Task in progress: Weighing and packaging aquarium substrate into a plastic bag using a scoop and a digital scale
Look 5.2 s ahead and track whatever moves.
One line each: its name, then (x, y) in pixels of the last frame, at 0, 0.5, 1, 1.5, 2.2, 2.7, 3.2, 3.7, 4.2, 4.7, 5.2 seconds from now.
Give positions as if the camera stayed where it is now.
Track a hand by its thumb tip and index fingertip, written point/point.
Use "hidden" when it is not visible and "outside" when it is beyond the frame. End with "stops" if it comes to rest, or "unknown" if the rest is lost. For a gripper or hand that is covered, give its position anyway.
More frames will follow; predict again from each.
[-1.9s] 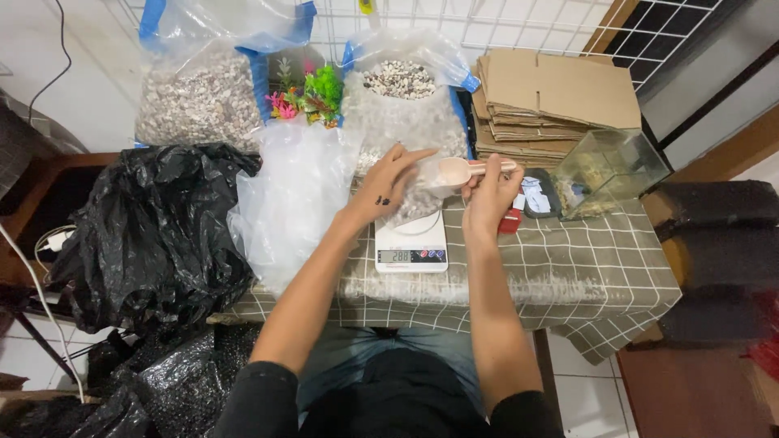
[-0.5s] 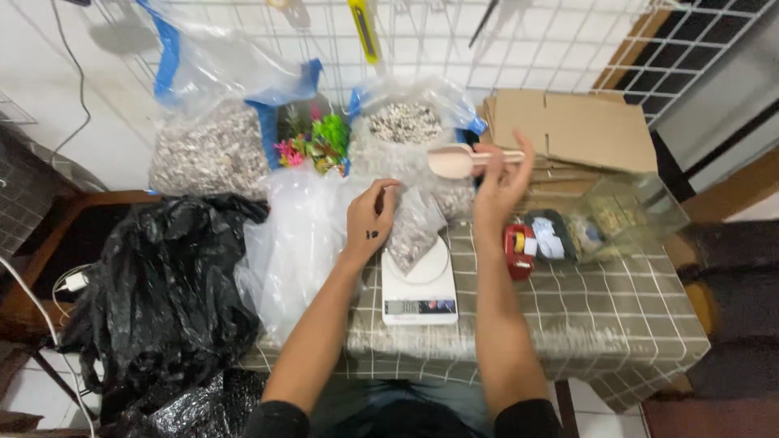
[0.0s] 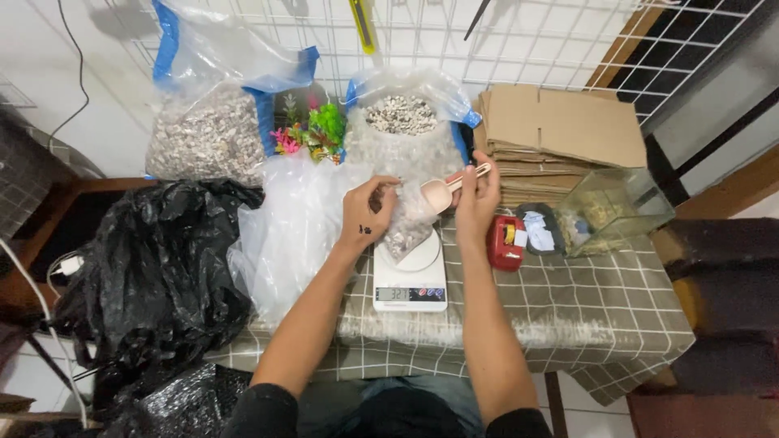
pale pink plastic scoop: (447, 190) (448, 198) (439, 201) (447, 197) (488, 183) (440, 111) (475, 189) (434, 201) (432, 200) (448, 201) (487, 193)
left hand: (391, 191)/(399, 184) (398, 204)/(410, 193) (398, 198)/(416, 191) (405, 201)/(416, 185) (355, 169)/(366, 162) (351, 169)/(363, 164) (370, 176)/(382, 173) (380, 187)/(387, 176) (393, 197)/(409, 184) (375, 187)/(388, 180) (337, 169)/(337, 156)
right hand: (472, 168)/(479, 155) (472, 168)/(474, 153) (462, 171)/(461, 169) (479, 175)/(479, 176) (530, 171)/(533, 174) (457, 119)/(452, 108) (515, 167)/(504, 164) (473, 176)/(452, 185) (468, 177)/(458, 184) (488, 176)/(473, 182) (533, 182)/(523, 188)

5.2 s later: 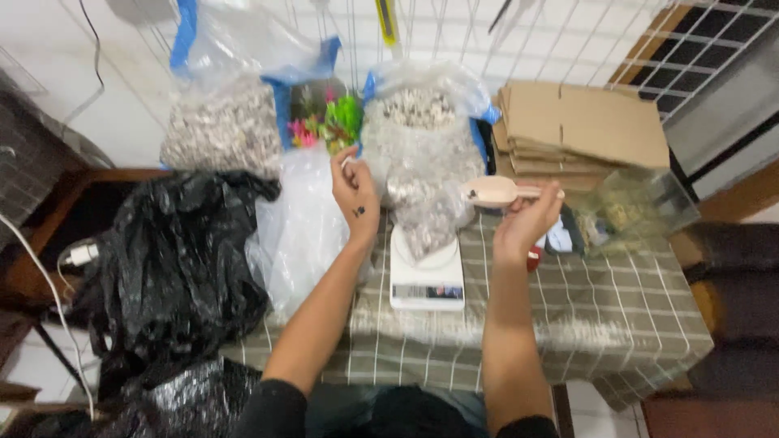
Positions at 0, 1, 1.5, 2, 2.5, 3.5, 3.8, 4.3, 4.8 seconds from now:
pale pink plastic scoop: (506, 191) (513, 169) (501, 186) (467, 201) (459, 197) (490, 179) (453, 106) (513, 182) (477, 194)
left hand: (358, 163)/(358, 150) (397, 172)/(407, 171) (415, 204)/(428, 199) (424, 209)/(433, 201) (425, 197)/(435, 195) (411, 187)/(426, 193) (396, 176)/(411, 174) (396, 174)/(410, 173) (446, 231)/(446, 189)
right hand: (555, 181)/(544, 187) (566, 157)/(561, 147) (547, 157)/(534, 149) (504, 157)/(486, 153) (485, 165)/(475, 171) (538, 162)/(529, 167) (481, 103)/(472, 97) (572, 162)/(560, 153) (509, 157)/(494, 161)

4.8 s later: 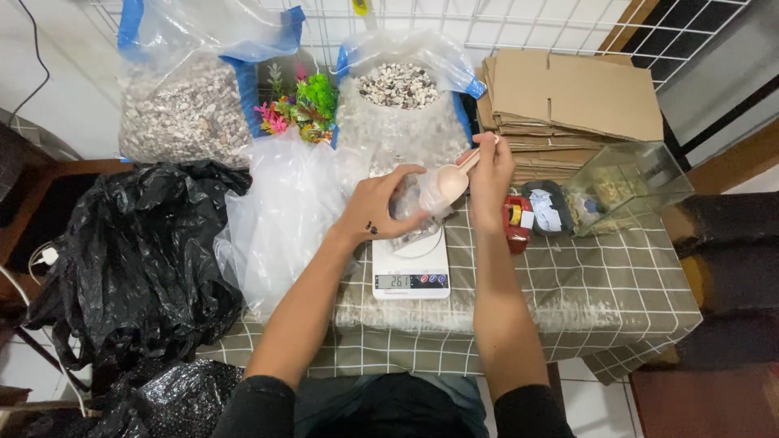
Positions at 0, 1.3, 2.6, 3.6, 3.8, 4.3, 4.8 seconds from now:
pale pink plastic scoop: (459, 175) (456, 175) (480, 171) (440, 187) (439, 185) (457, 174) (434, 90)
left hand: (426, 218)/(424, 172) (415, 194)/(414, 197) (399, 171)/(403, 171) (435, 221)/(424, 188) (436, 215)/(426, 184) (417, 183)/(408, 192) (356, 148)/(376, 161)
right hand: (491, 133)/(476, 138) (493, 143)/(484, 150) (536, 136)/(512, 135) (456, 145)/(449, 157) (462, 148)/(454, 158) (502, 143)/(487, 153) (480, 88)/(469, 78)

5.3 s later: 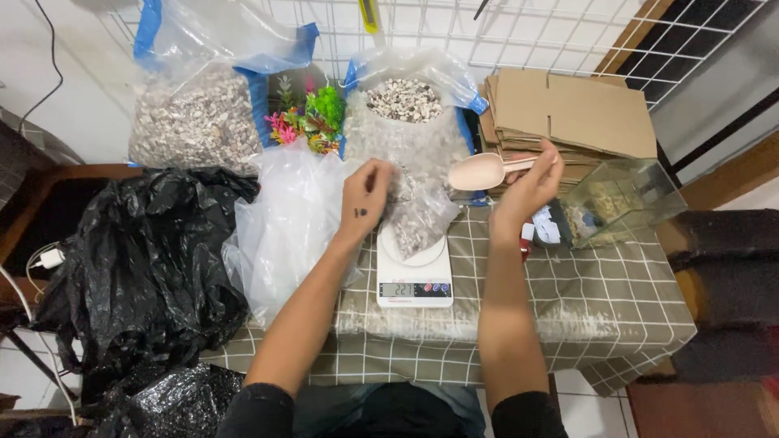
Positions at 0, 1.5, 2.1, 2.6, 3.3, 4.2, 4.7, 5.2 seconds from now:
pale pink plastic scoop: (492, 170) (449, 190) (446, 190) (458, 188) (477, 129) (484, 182) (434, 200) (448, 195)
left hand: (389, 166)/(395, 174) (420, 246)/(417, 200) (419, 238)/(421, 192) (422, 205)/(422, 174) (393, 182)/(403, 176) (378, 169)/(387, 165) (414, 199)/(422, 181) (424, 231)/(411, 203)
right hand: (551, 154)/(541, 142) (478, 154)/(473, 162) (478, 160)/(469, 167) (491, 156)/(482, 162) (522, 115)/(528, 115) (532, 153)/(522, 149) (450, 168)/(441, 170) (480, 163)/(467, 165)

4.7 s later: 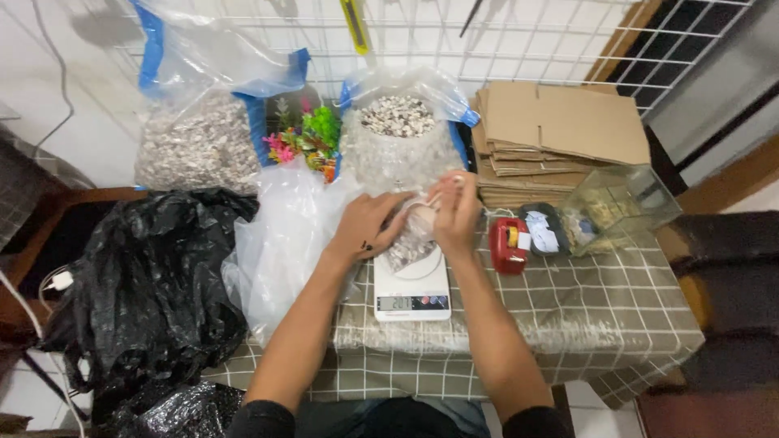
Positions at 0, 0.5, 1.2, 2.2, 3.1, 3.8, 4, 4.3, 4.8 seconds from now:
pale pink plastic scoop: (428, 212) (442, 207) (447, 206) (468, 196) (488, 188) (488, 169) (494, 186) (477, 194) (462, 196)
left hand: (408, 212)/(416, 194) (420, 242)/(407, 215) (423, 239)/(416, 210) (410, 214)/(410, 213) (333, 171)/(337, 170) (361, 175)/(370, 177) (368, 179)/(378, 182) (395, 202)/(397, 204) (418, 251)/(408, 215)
right hand: (443, 180)/(434, 182) (471, 174)/(459, 177) (478, 176)/(469, 179) (511, 176)/(506, 177) (543, 180)/(535, 183) (534, 159)/(538, 150) (541, 171)/(539, 167) (510, 166)/(506, 164) (489, 163)/(478, 159)

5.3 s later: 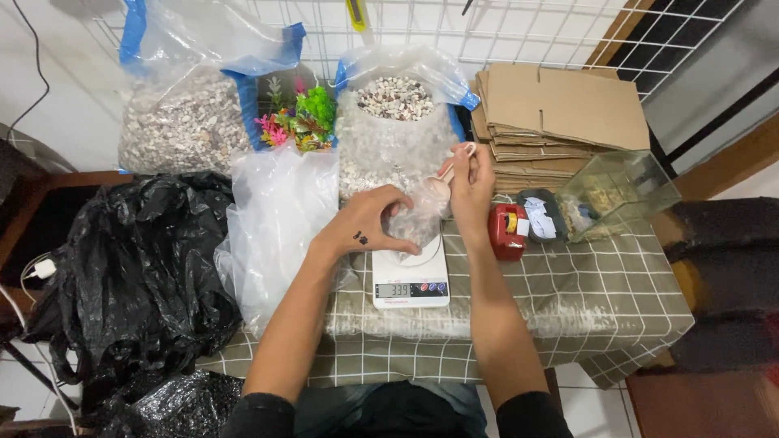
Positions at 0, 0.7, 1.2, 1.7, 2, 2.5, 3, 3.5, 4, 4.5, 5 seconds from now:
pale pink plastic scoop: (443, 183) (447, 186) (467, 181) (474, 158) (429, 96) (455, 146) (480, 182) (477, 192) (480, 193) (479, 202) (455, 206)
left hand: (417, 254)/(409, 209) (416, 212)/(424, 191) (403, 213)/(409, 211) (381, 176)/(393, 178) (354, 164)/(366, 166) (358, 168)/(370, 171) (389, 188)/(396, 188) (389, 197)/(397, 201) (421, 257)/(403, 209) (413, 258)/(404, 202) (420, 262)/(420, 206)
right hand: (462, 149)/(455, 149) (479, 154)/(466, 157) (503, 157)/(494, 156) (521, 146)/(514, 151) (456, 99)/(452, 91) (473, 153)/(472, 148) (519, 188)/(529, 178) (519, 178)/(523, 170) (522, 179)/(527, 171) (518, 180)/(521, 170) (484, 179)/(485, 169)

